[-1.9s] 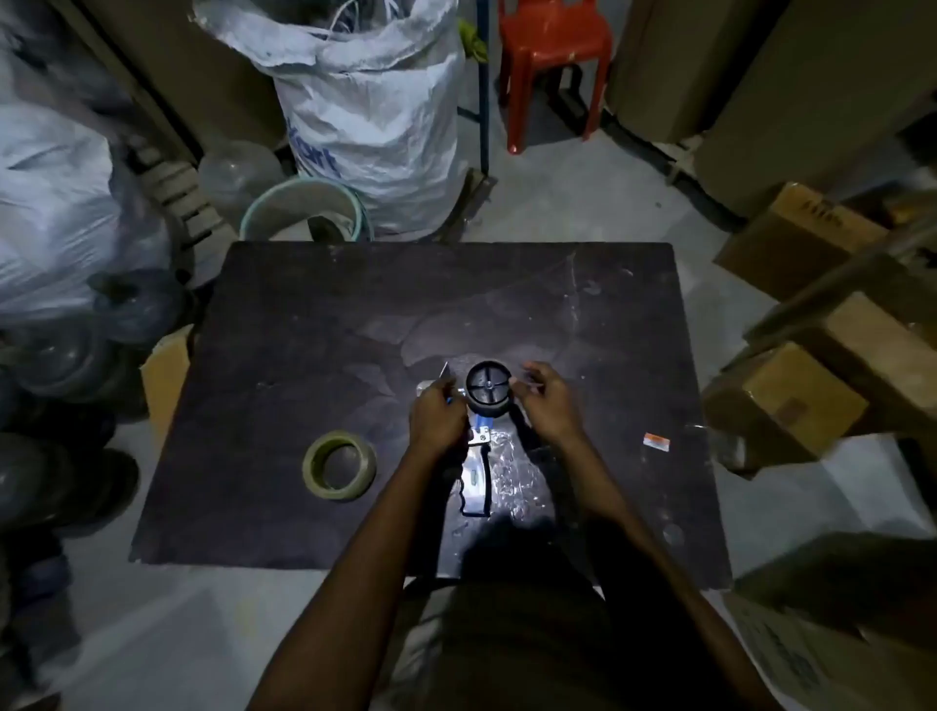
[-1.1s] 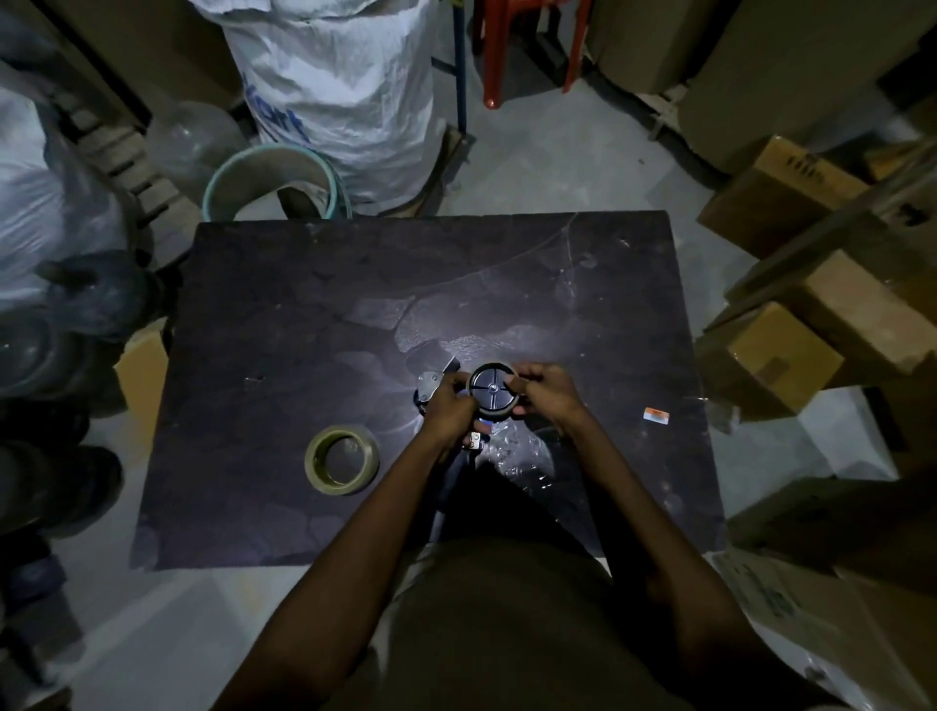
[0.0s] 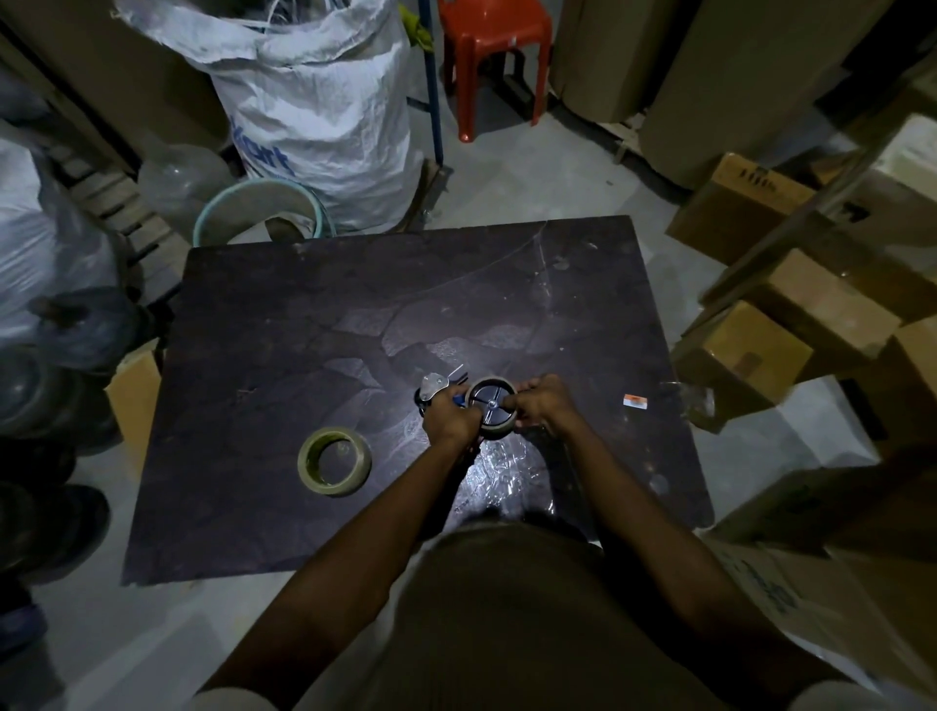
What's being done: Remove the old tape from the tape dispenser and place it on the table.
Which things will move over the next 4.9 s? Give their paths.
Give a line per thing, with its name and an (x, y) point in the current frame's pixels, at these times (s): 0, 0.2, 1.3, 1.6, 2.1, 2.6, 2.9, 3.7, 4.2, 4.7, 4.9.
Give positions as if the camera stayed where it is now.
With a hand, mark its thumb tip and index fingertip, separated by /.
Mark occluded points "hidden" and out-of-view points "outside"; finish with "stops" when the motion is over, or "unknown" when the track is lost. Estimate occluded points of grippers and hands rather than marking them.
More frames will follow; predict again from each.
used-up brown tape roll: (492, 405) (492, 404) (497, 406) (497, 404) (496, 403) (502, 408) (502, 409) (498, 408) (510, 394) (507, 385) (515, 384)
left hand: (480, 405)/(471, 387) (479, 406)/(472, 389) (464, 417)/(478, 402) (467, 415)/(481, 399) (460, 417)/(477, 393) (476, 417)/(483, 397) (475, 417)/(479, 398) (469, 419)/(474, 399) (482, 403)/(481, 386) (480, 398)/(480, 385) (487, 395)/(486, 385)
right hand: (500, 414)/(512, 410) (500, 411)/(514, 409) (490, 413)/(508, 408) (490, 413)/(511, 411) (493, 409)/(510, 408) (495, 416)/(513, 413) (501, 421)/(515, 414) (498, 414)/(515, 408) (501, 399)/(520, 396) (506, 430)/(519, 370) (510, 424)/(525, 365)

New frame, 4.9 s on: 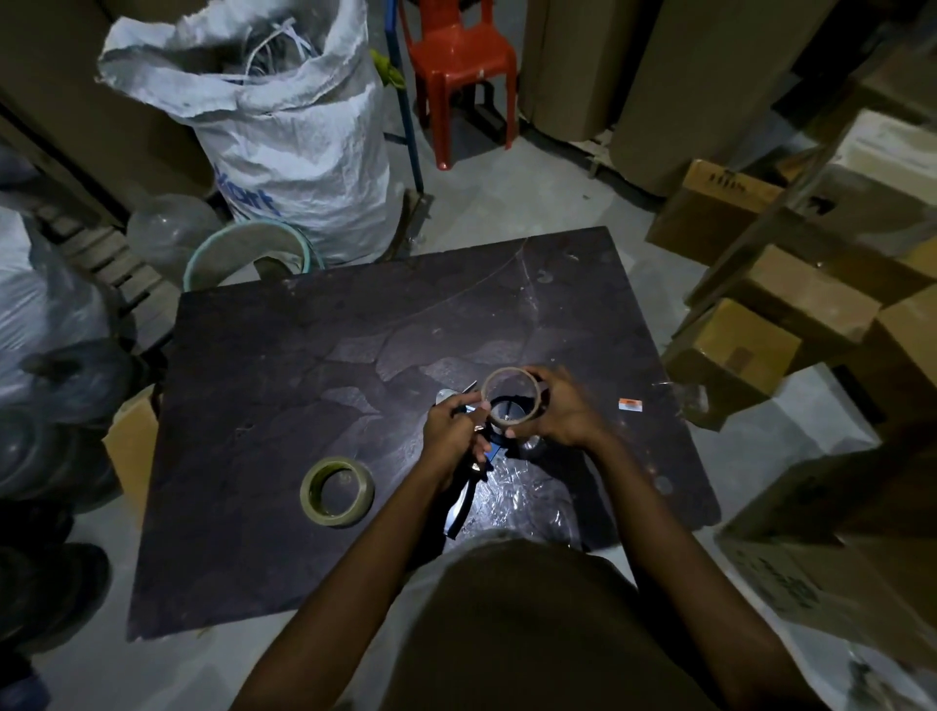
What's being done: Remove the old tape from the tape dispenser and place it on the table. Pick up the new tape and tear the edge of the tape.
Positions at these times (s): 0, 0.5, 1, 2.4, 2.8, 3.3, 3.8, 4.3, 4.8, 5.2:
used-up brown tape roll: (511, 397) (556, 366) stops
clear tape roll with yellow core: (337, 491) (337, 491) (337, 491) (336, 449) (402, 367) (413, 367) (403, 357) (409, 366) (428, 365) (422, 373)
left hand: (484, 410)/(482, 401) (468, 406)/(466, 387) (406, 422)/(403, 402) (324, 507)/(312, 468) (380, 410)/(371, 377) (438, 400)/(376, 340) (386, 359)/(402, 362) (368, 374)/(460, 402) (402, 340)/(432, 361) (377, 361)/(447, 393)
right hand: (509, 437)/(518, 378) (535, 392)/(576, 357) (481, 376)/(498, 334) (331, 487)/(338, 407) (384, 394)/(427, 337) (404, 376)/(414, 361) (434, 371)/(424, 345) (437, 366)/(434, 362) (433, 352)/(432, 354) (442, 369)/(437, 361)

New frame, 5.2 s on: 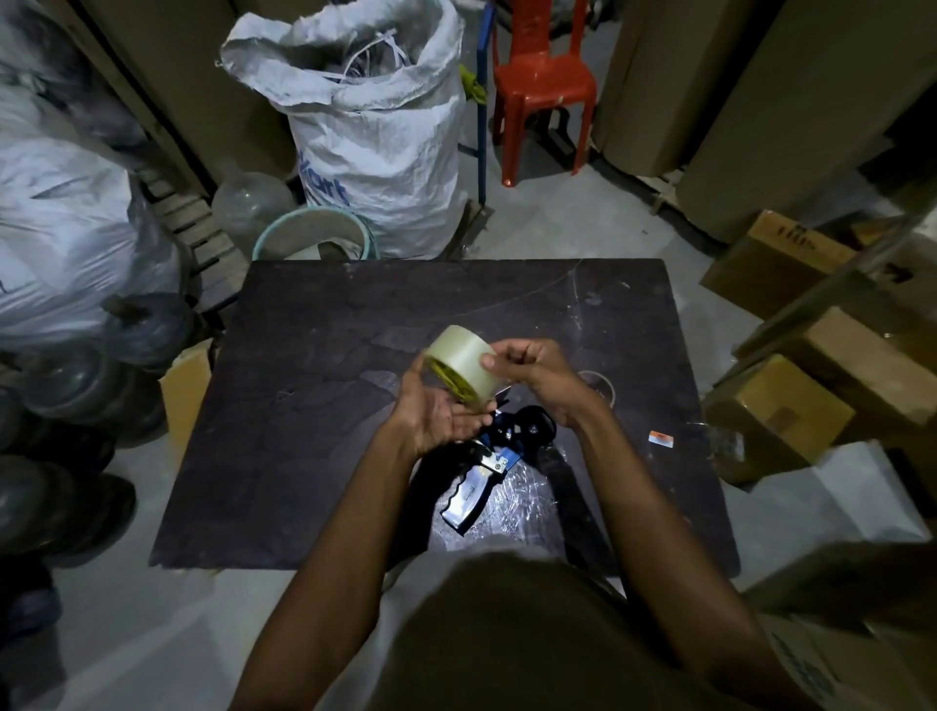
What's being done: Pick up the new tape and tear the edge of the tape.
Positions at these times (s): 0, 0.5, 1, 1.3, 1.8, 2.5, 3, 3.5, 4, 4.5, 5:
clear tape roll with yellow core: (463, 367) (462, 361) (480, 365) (481, 365) (494, 371) (496, 386) (497, 389) (520, 382) (540, 323) (582, 283) (579, 305)
left hand: (422, 347)/(482, 390) (429, 350)/(485, 378) (478, 356)/(473, 349) (476, 351)/(472, 350) (469, 343)/(479, 364) (489, 341)/(496, 367) (479, 358)/(489, 374) (513, 357)/(509, 349) (543, 311)/(527, 268) (568, 279)/(562, 215) (561, 304)/(553, 259)
right hand: (483, 364)/(480, 357) (477, 366)/(472, 354) (491, 359)/(487, 355) (496, 356)/(488, 352) (508, 381)/(504, 363) (521, 420)/(509, 380) (518, 409)/(509, 376) (527, 372)/(525, 367) (565, 309)/(551, 295) (605, 296)/(596, 252) (596, 321)/(598, 276)

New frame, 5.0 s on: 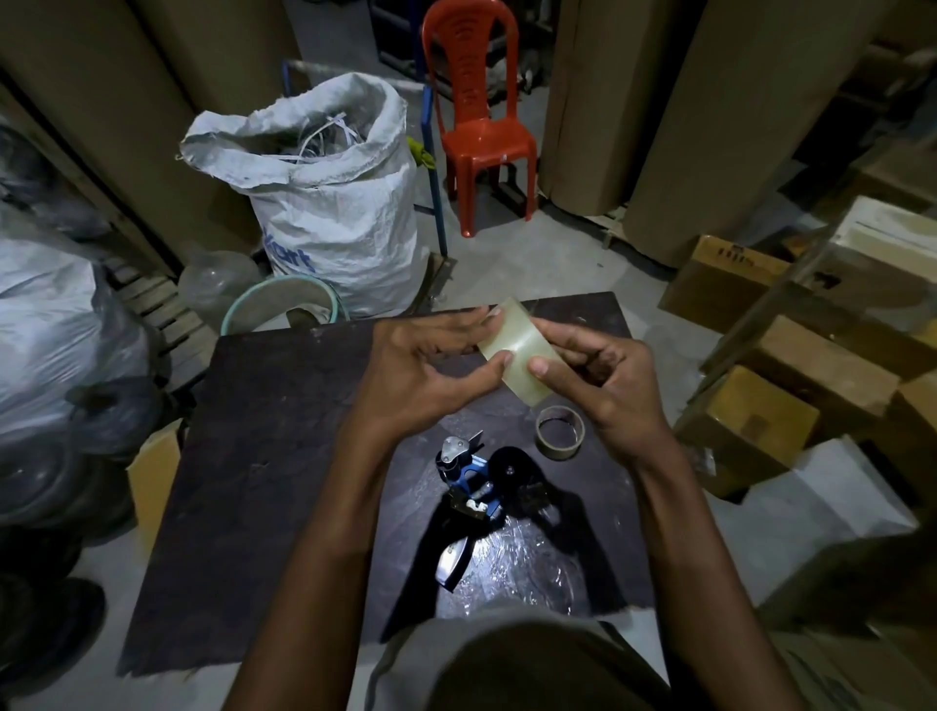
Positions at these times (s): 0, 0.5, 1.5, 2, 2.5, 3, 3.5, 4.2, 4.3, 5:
clear tape roll with yellow core: (520, 352) (521, 341) (507, 327) (513, 330) (506, 329) (520, 334) (512, 331) (538, 333) (538, 333) (528, 330)
left hand: (502, 353)/(489, 314) (491, 347)/(479, 324) (475, 331)/(467, 311) (482, 329)/(472, 313) (484, 326)/(473, 304) (487, 327)/(482, 312) (482, 324)/(475, 298) (491, 331)/(489, 327) (493, 333)/(487, 330) (505, 344)/(496, 313)
right hand: (537, 364)/(536, 323) (531, 361)/(541, 312) (513, 343)/(522, 300) (519, 348)/(528, 308) (507, 345)/(516, 302) (513, 350)/(524, 309) (505, 352)/(515, 307) (520, 360)/(525, 319) (522, 359)/(525, 319) (529, 344)/(540, 304)

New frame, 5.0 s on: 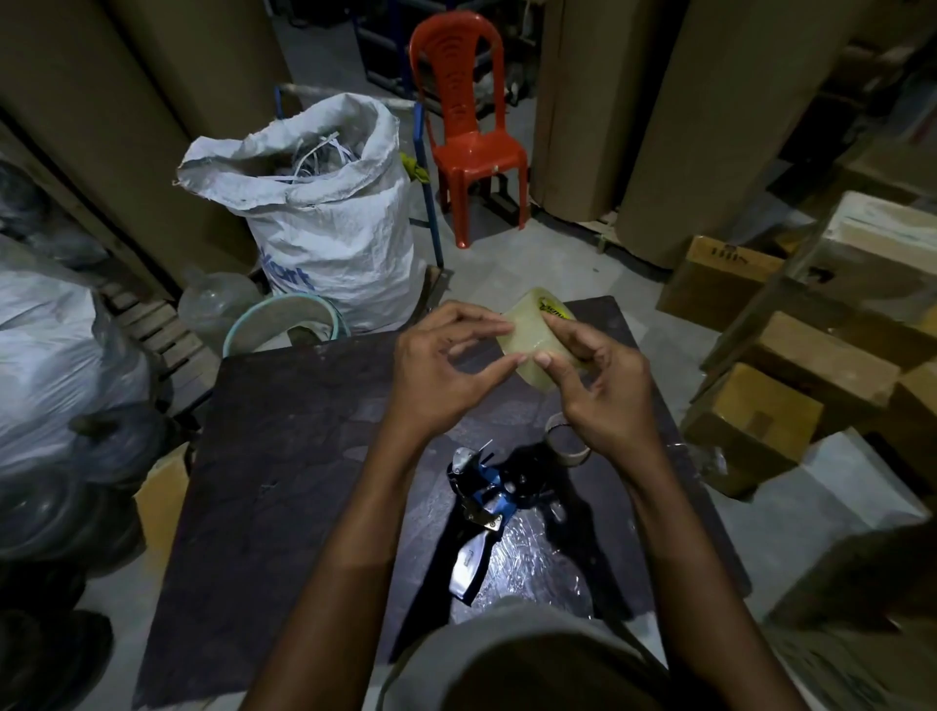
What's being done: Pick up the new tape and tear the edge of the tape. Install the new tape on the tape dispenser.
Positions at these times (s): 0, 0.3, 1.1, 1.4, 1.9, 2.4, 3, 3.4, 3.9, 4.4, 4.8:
clear tape roll with yellow core: (539, 339) (539, 337) (538, 342) (537, 337) (550, 339) (540, 350) (535, 391) (522, 426) (523, 453) (519, 460) (513, 460)
left hand: (517, 353)/(507, 323) (503, 342)/(501, 331) (502, 346)/(491, 345) (531, 337)/(515, 304) (511, 334)/(509, 339) (490, 341)/(497, 342) (468, 372)/(481, 378) (450, 501)/(469, 485) (457, 509)/(467, 486) (454, 519)/(459, 494) (453, 469)/(464, 458)
right hand: (541, 352)/(549, 312) (543, 354)/(550, 314) (543, 355)/(547, 314) (547, 343)/(551, 303) (545, 356)/(551, 315) (542, 370)/(543, 330) (547, 413)/(539, 378) (529, 458)/(518, 426) (532, 488)/(519, 463) (531, 494)/(513, 470) (531, 495)/(509, 472)

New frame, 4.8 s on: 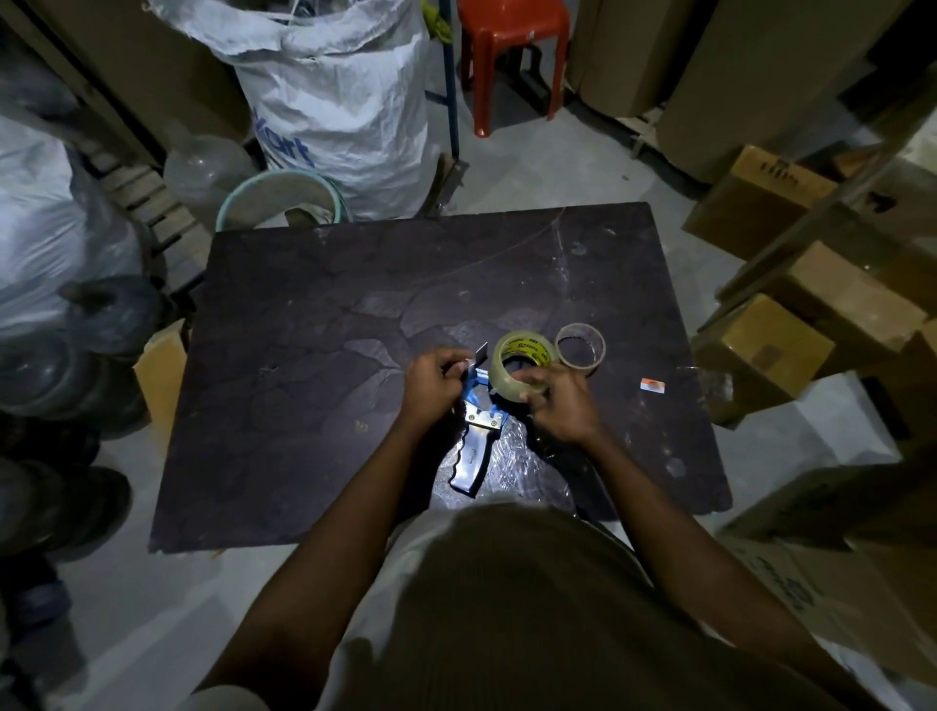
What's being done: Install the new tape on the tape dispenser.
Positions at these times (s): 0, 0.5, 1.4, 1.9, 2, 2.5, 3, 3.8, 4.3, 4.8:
left hand: (459, 368)/(470, 358) (470, 363)/(493, 352) (466, 381)/(492, 357) (476, 410)/(484, 382) (478, 403)/(487, 376) (455, 401)/(452, 386) (452, 411)/(454, 393) (493, 400)/(473, 378) (484, 391)/(477, 387) (479, 400)/(472, 398)
right hand: (535, 400)/(515, 377) (527, 396)/(512, 377) (508, 400)/(523, 345) (512, 412)/(530, 360) (510, 411)/(534, 356) (462, 427)/(480, 415) (469, 419)/(482, 414) (483, 432)/(507, 427) (456, 444)/(490, 457) (454, 448)/(476, 459)

